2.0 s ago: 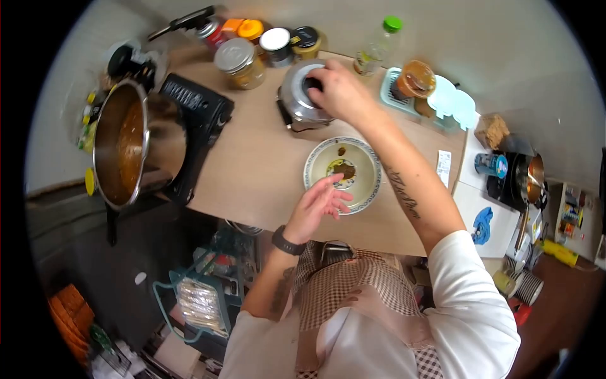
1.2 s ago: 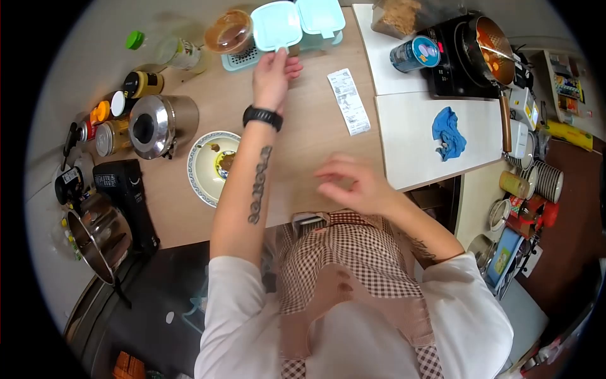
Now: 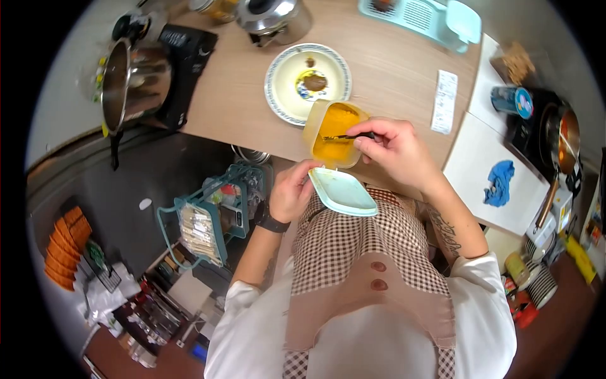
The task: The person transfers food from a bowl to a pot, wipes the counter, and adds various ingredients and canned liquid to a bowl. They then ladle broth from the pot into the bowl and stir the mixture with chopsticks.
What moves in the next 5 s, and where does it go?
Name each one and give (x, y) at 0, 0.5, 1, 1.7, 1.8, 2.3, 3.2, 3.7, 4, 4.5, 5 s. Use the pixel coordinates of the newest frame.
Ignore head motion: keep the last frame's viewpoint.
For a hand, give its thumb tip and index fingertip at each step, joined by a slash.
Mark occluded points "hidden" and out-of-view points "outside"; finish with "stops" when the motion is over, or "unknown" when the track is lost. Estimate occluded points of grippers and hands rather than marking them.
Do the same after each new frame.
bowl with patterned rim: (308, 83) (308, 83) (308, 83) (308, 83) (308, 83) (308, 83) (308, 84) (312, 84) (308, 85) (346, 108) (383, 113)
mint-lidded box of yellow powder: (336, 135) (260, 118) (236, 106) (425, 13) (429, 6) stops
small dark seasoning spoon: (347, 137) (275, 105) (309, 80) hidden hidden hidden hidden hidden hidden hidden hidden
blue milk can: (511, 100) (511, 100) (511, 100) (511, 100) (514, 102) (454, 93) (343, 59) (350, 71) (346, 82) (480, 113) (505, 100)
left hand: (316, 176)/(320, 164) (252, 158)/(251, 147) (230, 141)/(231, 133) (417, 25)/(417, 41) (427, 16)/(427, 33) (331, 116)/(337, 112) (285, 119)/(272, 102) (284, 115)/(277, 100) (285, 115)/(279, 98) (318, 134)/(313, 111) (343, 154)/(346, 142)
right hand: (360, 142)/(355, 133) (293, 97)/(287, 98) (335, 92)/(329, 85) (512, 103)/(537, 118) (509, 102)/(538, 115) (438, 100)/(468, 75) (340, 72)/(313, 47) (339, 90)/(336, 49) (318, 106)/(344, 59) (466, 117)/(498, 113) (512, 167)/(531, 164)

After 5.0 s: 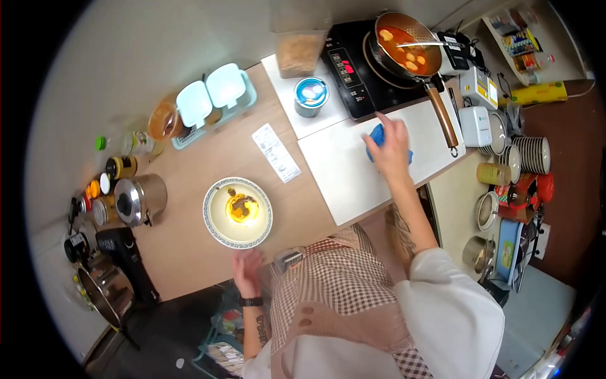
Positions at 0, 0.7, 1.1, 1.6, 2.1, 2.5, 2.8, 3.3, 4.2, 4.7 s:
blue cloth: (383, 144) (398, 139) (398, 139) hidden hidden hidden hidden hidden hidden hidden
metal tongs: hidden hidden hidden hidden (458, 360) (458, 360) (458, 360) (476, 367) (495, 357) (488, 348)
left hand: (239, 259)/(240, 247) (292, 285)/(294, 277) (348, 301)/(347, 292) (415, 335)/(414, 328) (446, 345)/(448, 341) (457, 342)/(459, 335) (452, 353)/(452, 350) (434, 359)/(432, 358) (432, 361)/(430, 360) (438, 361)/(436, 360)
right hand: (365, 140)/(380, 116) (378, 262)/(383, 250) (345, 342)/(335, 337) (381, 368)/(376, 364) (403, 378)/(400, 375) (416, 377)/(415, 377) (451, 369)/(453, 369) (471, 372)/(472, 371) (494, 361)/(494, 360) (489, 350)/(488, 350)

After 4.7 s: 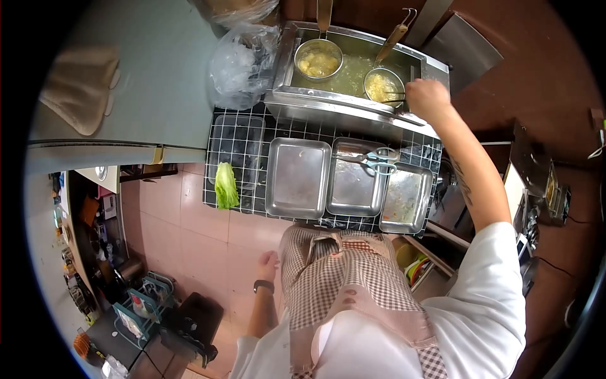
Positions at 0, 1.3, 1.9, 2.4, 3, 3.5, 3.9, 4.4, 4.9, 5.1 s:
metal tongs: (398, 97) (478, 70) (394, 95) (430, 78) (455, 72) (398, 96) (451, 71) (423, 86) (435, 132) (421, 206)
yellow noodles: (382, 88) (400, 70) (379, 88) (386, 85) (391, 77) (380, 89) (385, 81) (379, 89) stops
left hand: (275, 254)/(275, 252) (268, 258)/(268, 257) (274, 260)/(273, 259) (268, 246)/(268, 245) (268, 256)/(268, 255) (268, 252)/(267, 251) (260, 250)/(260, 250) (254, 252)/(254, 251) (242, 252)/(242, 249) (258, 274)/(260, 272)
right hand: (416, 97)/(417, 100) (513, 91)/(513, 88) (411, 92)/(411, 94) (465, 86)/(465, 86) (492, 83)/(493, 85) (420, 91)/(420, 94) (488, 82)/(489, 85) (461, 93)/(460, 96) (446, 170)/(451, 164) (414, 233)/(419, 230)

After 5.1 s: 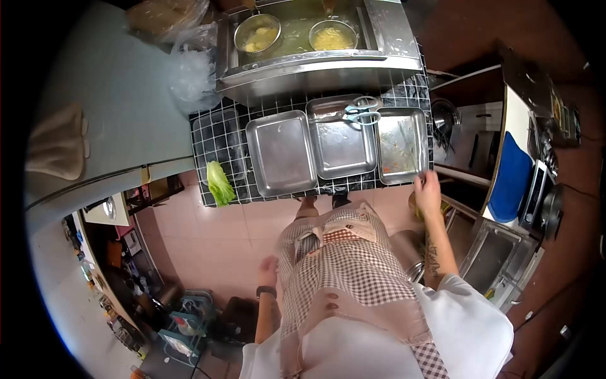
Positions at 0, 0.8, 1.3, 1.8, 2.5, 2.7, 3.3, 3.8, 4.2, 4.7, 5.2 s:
bowl with blue-striped rim: hidden hidden (66, 183) (66, 183) (64, 185) (62, 181) (96, 276) stops
left hand: (273, 260)/(275, 258) (196, 291)/(200, 289) (160, 285)/(164, 285) (138, 281)/(141, 281) (93, 277)/(96, 276) (95, 282)/(99, 283) (101, 286)/(102, 283) (102, 285)/(103, 283) (101, 284)/(102, 282) (97, 286)/(98, 285) (87, 279)/(89, 277)
right hand: (417, 178)/(423, 173) (211, 238)/(214, 228) (105, 249)/(106, 244) (71, 202)/(68, 196) (62, 187)/(64, 185) (58, 183)/(60, 180) (93, 274)/(93, 276) (88, 267)/(88, 268) (79, 240)/(79, 239) stops

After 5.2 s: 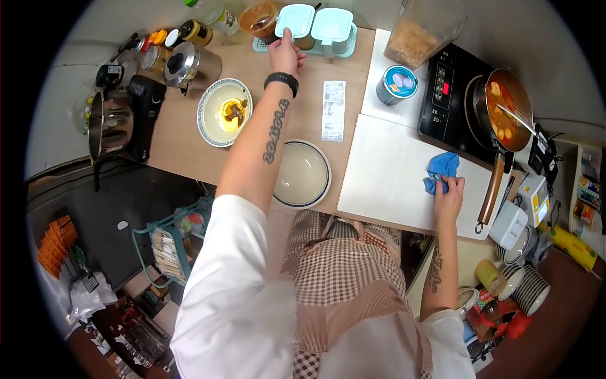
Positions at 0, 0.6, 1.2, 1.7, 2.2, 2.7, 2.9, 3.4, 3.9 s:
mint-lidded box of yellow powder: (295, 24) (286, 95) (260, 192) (252, 188) (241, 183) (277, 136) (283, 70) (293, 26) (293, 26)
small dark seasoning spoon: hidden (301, 82) (276, 190) (292, 173) (319, 175) (318, 106) (318, 77) (318, 13) hidden
plastic cup of red-brown sauce: (260, 21) (260, 21) (260, 21) (260, 21) (260, 21) (260, 21) (260, 21) (260, 21) (230, 43)
clear round plastic lid: (258, 17) (258, 17) (258, 17) (258, 17) (258, 17) (258, 17) (258, 17) (258, 17) (229, 39)
left hand: (287, 32)/(291, 41) (275, 135)/(285, 136) (259, 227)/(260, 217) (251, 221)/(252, 213) (241, 214)/(243, 210) (266, 170)/(271, 169) (275, 97)/(282, 103) (274, 41)/(254, 42) (257, 46)/(231, 35)
right hand: (440, 182)/(444, 178) (370, 162)/(378, 132) (284, 197)/(282, 190) (295, 173)/(294, 177) (327, 185)/(326, 181) (308, 158)/(306, 146) (374, 163)/(367, 149) (378, 197)/(372, 193) (350, 197)/(358, 170)

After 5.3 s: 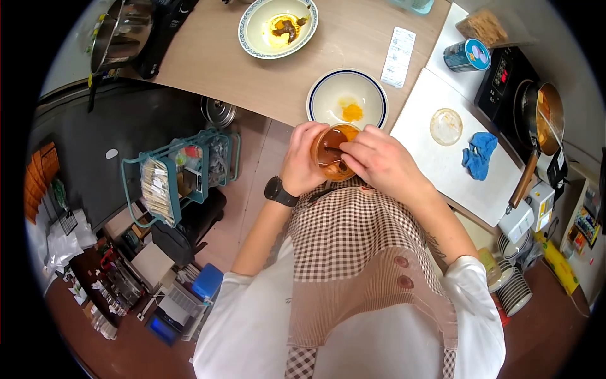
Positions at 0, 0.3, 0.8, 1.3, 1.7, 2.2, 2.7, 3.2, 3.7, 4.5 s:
blue milk can: (467, 55) (467, 55) (467, 55) (467, 55) (467, 55) (467, 55) (467, 55) (467, 55) (467, 55) (400, 90)
plastic cup of red-brown sauce: (338, 152) (326, 139) (310, 121) (307, 121) (304, 120) (332, 139) (353, 123) (380, 80) outside outside
clear round plastic lid: (446, 126) (446, 126) (446, 126) (446, 126) (446, 126) (446, 126) (439, 118) (387, 74) outside hidden
black sauce spoon: (335, 150) (338, 148) (340, 124) (358, 95) (377, 97) (331, 136) (355, 126) hidden hidden hidden
left hand: (339, 164)/(327, 126) (329, 151)/(309, 114) (312, 134)/(290, 102) unknown
right hand: (349, 164)/(346, 152) (358, 162)/(356, 156) (371, 117)/(363, 118) (382, 104)/(378, 99) (408, 99)/(401, 98) (342, 152)/(333, 141) (430, 134)/(444, 96) (362, 97)/(382, 50) (462, 65)/(497, 61) (402, 106)/(387, 75)

